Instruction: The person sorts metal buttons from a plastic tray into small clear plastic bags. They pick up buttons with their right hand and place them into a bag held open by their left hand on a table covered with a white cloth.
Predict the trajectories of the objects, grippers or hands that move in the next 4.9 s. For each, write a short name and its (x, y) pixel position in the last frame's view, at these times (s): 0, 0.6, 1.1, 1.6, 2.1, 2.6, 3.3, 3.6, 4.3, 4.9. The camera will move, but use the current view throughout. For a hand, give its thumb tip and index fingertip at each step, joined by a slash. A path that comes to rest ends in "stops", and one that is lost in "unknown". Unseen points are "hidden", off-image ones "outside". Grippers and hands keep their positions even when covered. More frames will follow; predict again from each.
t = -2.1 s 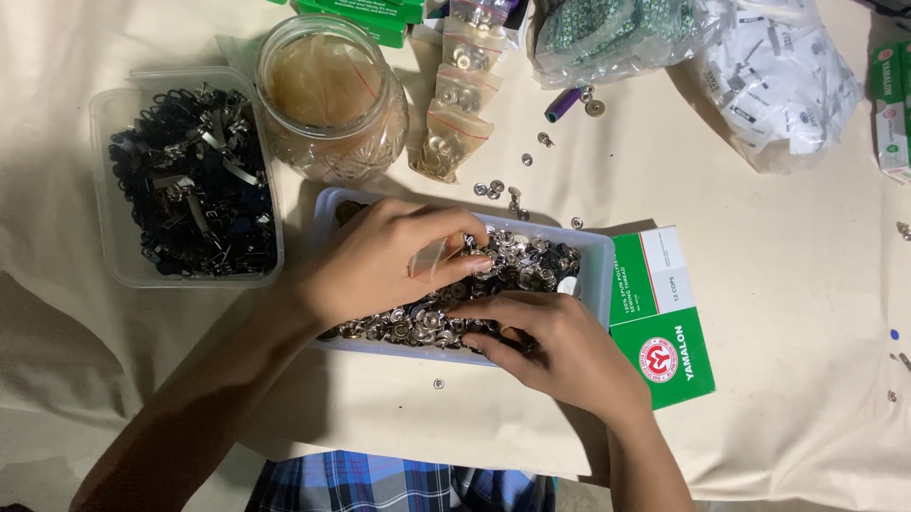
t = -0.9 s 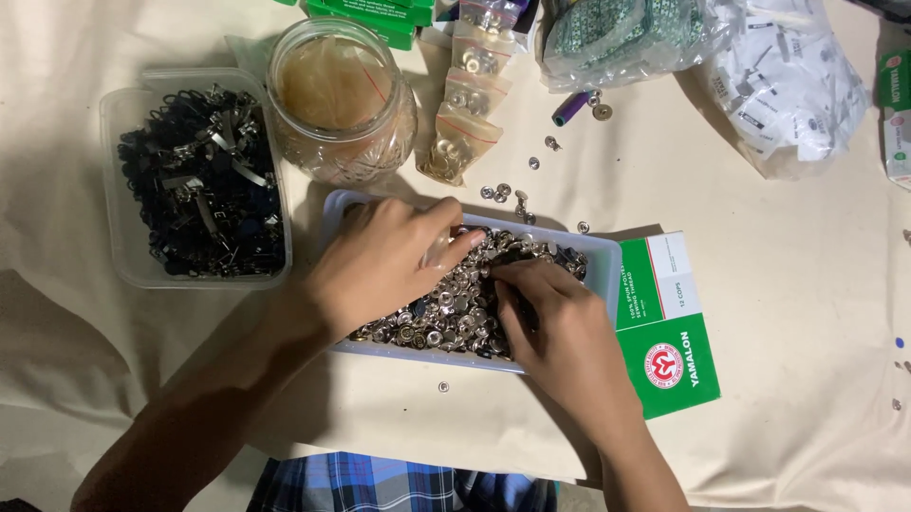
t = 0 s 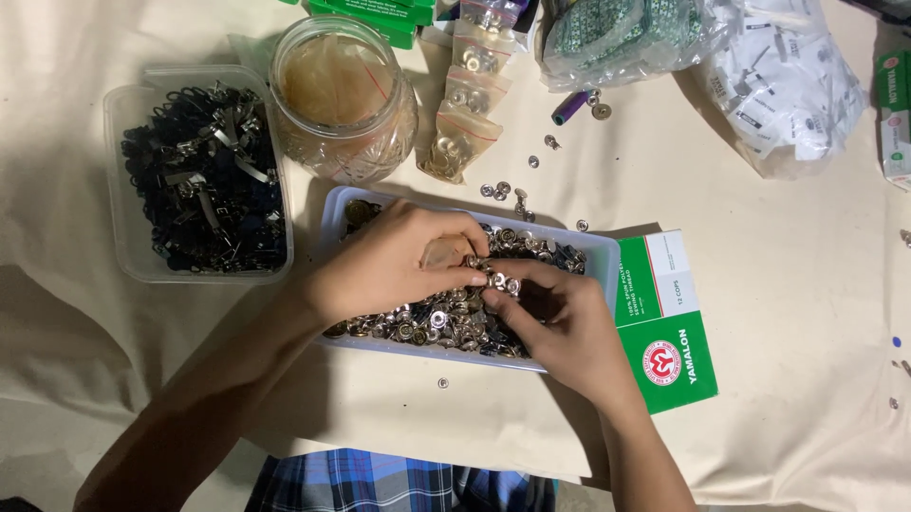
small clear zip bag: (446, 253) (440, 246) (441, 250) (440, 244) (437, 236) (433, 245) (436, 250) (441, 231) (424, 252) (451, 249)
left hand: (476, 274)/(486, 255) (476, 253)/(491, 243) (477, 263)/(494, 244) (480, 248)/(497, 224) (471, 237)/(485, 223) (484, 250)/(486, 241) (464, 260)/(488, 222) (449, 239)/(482, 204) (444, 312)/(423, 262) (476, 280)/(465, 264)
right hand: (494, 303)/(488, 274) (512, 290)/(498, 263) (522, 281)/(505, 253) (515, 284)/(507, 252) (510, 279)/(507, 261) (526, 283)/(504, 270) (453, 350)/(462, 278) (445, 334)/(454, 288) (495, 289)/(488, 266) (491, 285)/(485, 261)

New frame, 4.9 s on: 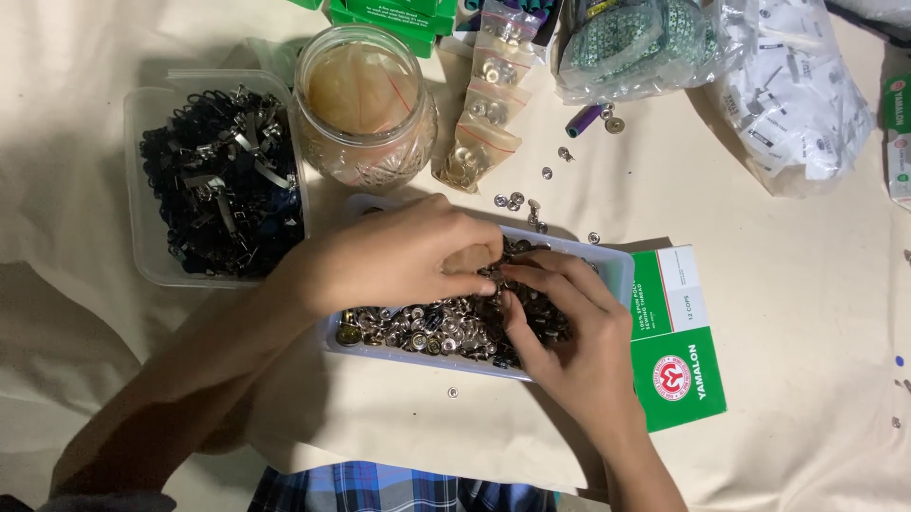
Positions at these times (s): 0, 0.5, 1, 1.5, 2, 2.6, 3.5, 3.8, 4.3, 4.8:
small clear zip bag: (467, 259) (430, 212) (434, 215) (453, 244) (456, 251) (448, 218) (432, 199) (447, 223) (468, 272) (481, 263)
silver metal button: hidden hidden hidden hidden hidden hidden (456, 270) (535, 246) (479, 272) hidden
left hand: (492, 290)/(480, 274) (456, 196)/(449, 195) (462, 203)/(467, 201) (486, 243)/(494, 242) (491, 258)/(489, 255) (487, 220)/(485, 185) (486, 218)/(443, 139) (505, 262)/(472, 147) (508, 335)/(526, 201) (507, 332)/(524, 207)
right hand: (509, 297)/(504, 273) (379, 347)/(364, 275) (443, 296)/(436, 278) (518, 288)/(496, 248) (513, 288)/(500, 243) (507, 282)/(486, 280) (470, 280)/(461, 270) (546, 259)/(549, 242) (499, 278)/(490, 260) (502, 281)/(507, 272)

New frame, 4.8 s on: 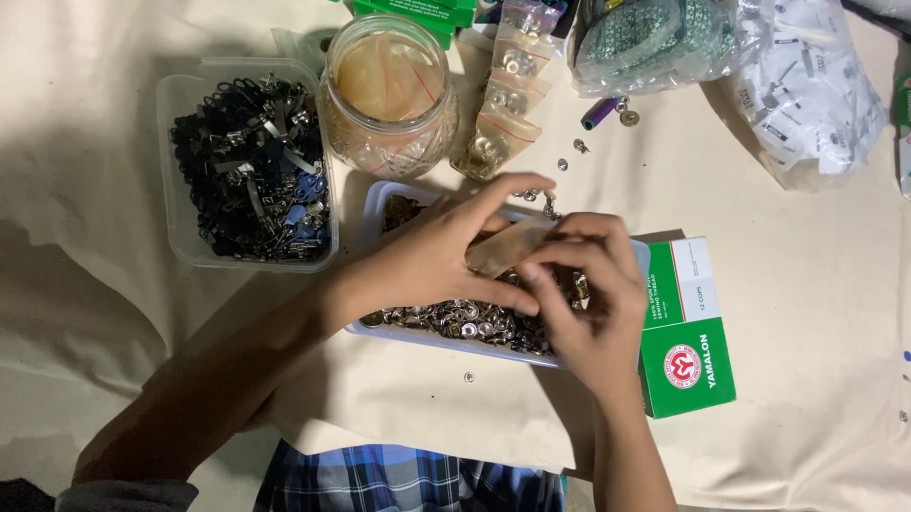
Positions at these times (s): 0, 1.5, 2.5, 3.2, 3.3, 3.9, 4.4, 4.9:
small clear zip bag: (505, 246) (492, 184) (480, 168) (465, 162) (464, 162) (492, 211) (516, 272) (498, 209)
silver metal button: hidden hidden hidden hidden hidden (527, 268) (561, 267) hidden
left hand: (531, 313)/(549, 192) (503, 197)/(506, 168) (499, 182)/(497, 158) (474, 172)/(477, 150) (476, 171)/(483, 149) (520, 232)/(525, 197) (535, 318)/(542, 251) (520, 225)/(522, 198)
right hand: (526, 264)/(531, 256) (464, 292)/(479, 260) (467, 287)/(467, 274) (438, 281)/(448, 265) (438, 274)/(446, 265) (535, 279)/(537, 258) (565, 274)/(593, 277) (530, 267)/(528, 258)

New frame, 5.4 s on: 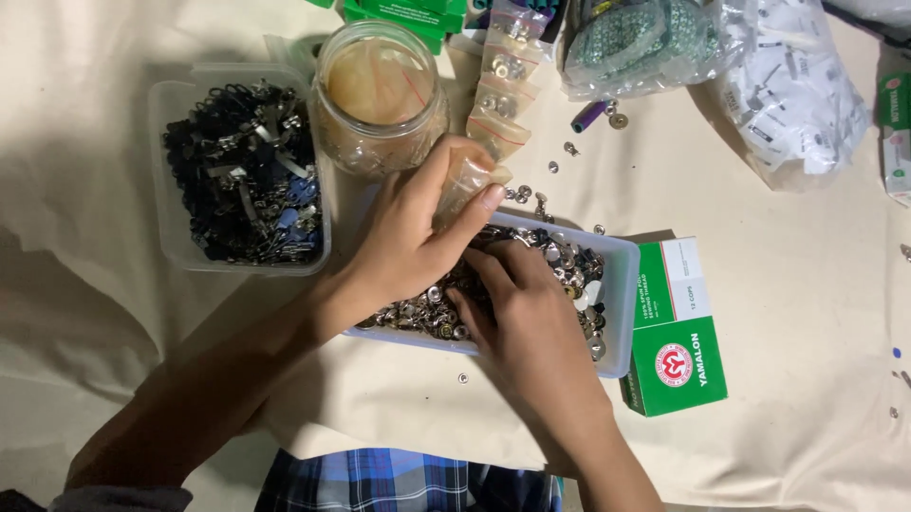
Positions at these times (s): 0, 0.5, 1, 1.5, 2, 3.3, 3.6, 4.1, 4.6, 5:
small clear zip bag: (468, 182) (471, 192) (472, 190) (473, 196) (477, 249) (482, 244) (487, 247) (487, 261) (485, 260) (482, 270)
left hand: (499, 188)/(491, 163) (499, 196)/(494, 168) (502, 195)/(496, 165) (509, 219)/(505, 180) (520, 240)/(526, 219) (518, 260)/(505, 239) (520, 263)/(505, 242) (504, 292)/(506, 248) (495, 277)/(515, 241) (492, 271)/(508, 259)
right hand: (451, 290)/(460, 256) (469, 288)/(463, 272) (466, 258)/(468, 262) (520, 233)/(516, 230) (524, 249)/(539, 246) (585, 288)/(573, 275) (554, 296)/(539, 285) (524, 280)/(521, 268) (527, 269)/(523, 267) (515, 282)/(519, 267)

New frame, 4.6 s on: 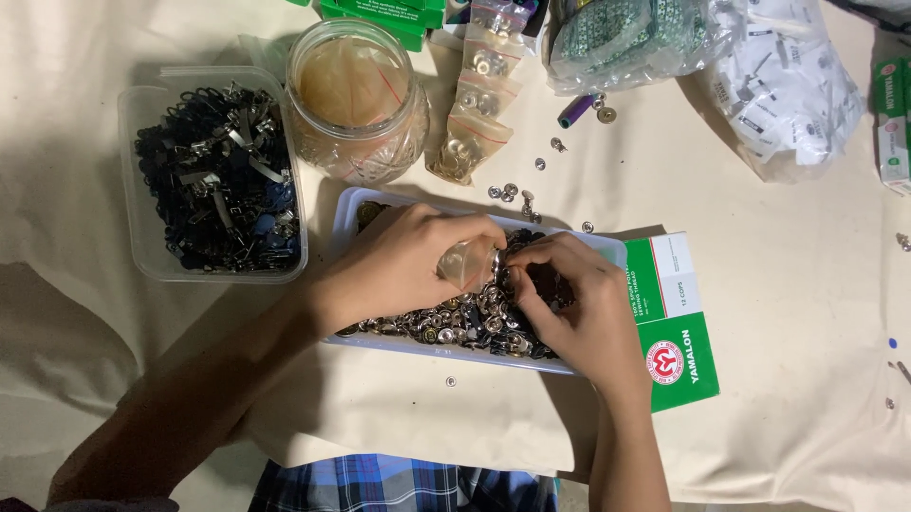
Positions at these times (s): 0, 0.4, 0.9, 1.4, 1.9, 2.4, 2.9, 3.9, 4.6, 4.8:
small clear zip bag: (468, 263) (466, 274) (464, 262) (462, 263) (467, 291) (467, 249) (472, 247) (472, 221) (474, 242) (473, 240)
left hand: (479, 281)/(498, 244) (476, 274)/(492, 262) (471, 265)/(494, 253) (503, 283)/(507, 251) (485, 305)/(507, 275) (504, 273)/(501, 233) (508, 290)/(517, 199) (491, 242)/(500, 195) (486, 270)/(497, 219) (492, 270)/(504, 221)
right hand: (511, 272)/(506, 270) (499, 285)/(502, 270) (495, 293)/(496, 288) (517, 275)/(526, 280) (481, 305)/(477, 311) (506, 266)/(504, 264) (503, 287)/(499, 273) (506, 274)/(493, 258) (494, 273)/(492, 264) (504, 269)/(506, 258)

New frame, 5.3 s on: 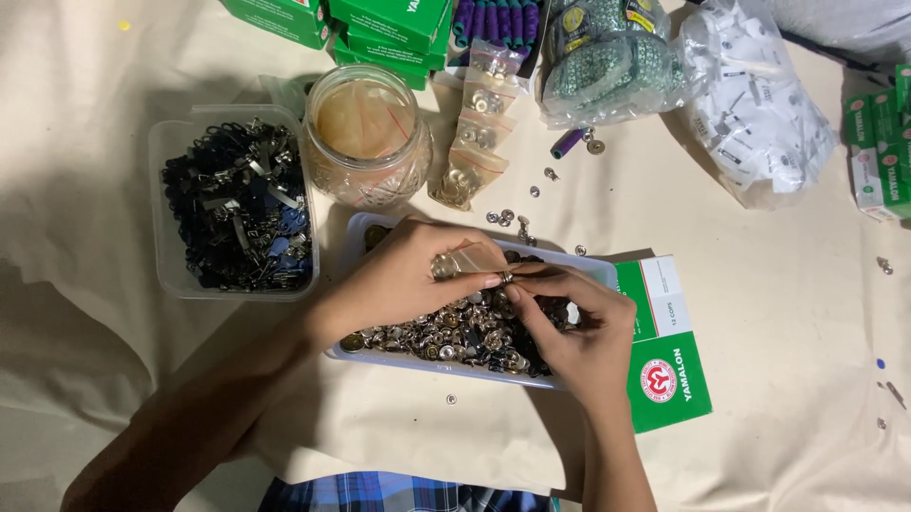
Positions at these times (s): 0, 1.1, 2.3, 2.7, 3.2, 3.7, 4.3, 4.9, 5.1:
left hand: (495, 279)/(503, 261) (499, 284)/(504, 257) (494, 283)/(501, 259) (494, 279)/(508, 255) (492, 274)/(510, 240) (493, 284)/(515, 234) (494, 282)/(503, 241) stops
right hand: (507, 289)/(514, 291) (509, 289)/(508, 271) (503, 289)/(505, 278) (507, 290)/(509, 268) (553, 287)/(515, 270) (498, 301)/(501, 278) (503, 299)/(509, 281) (524, 289)/(519, 284) (514, 294)/(520, 272)

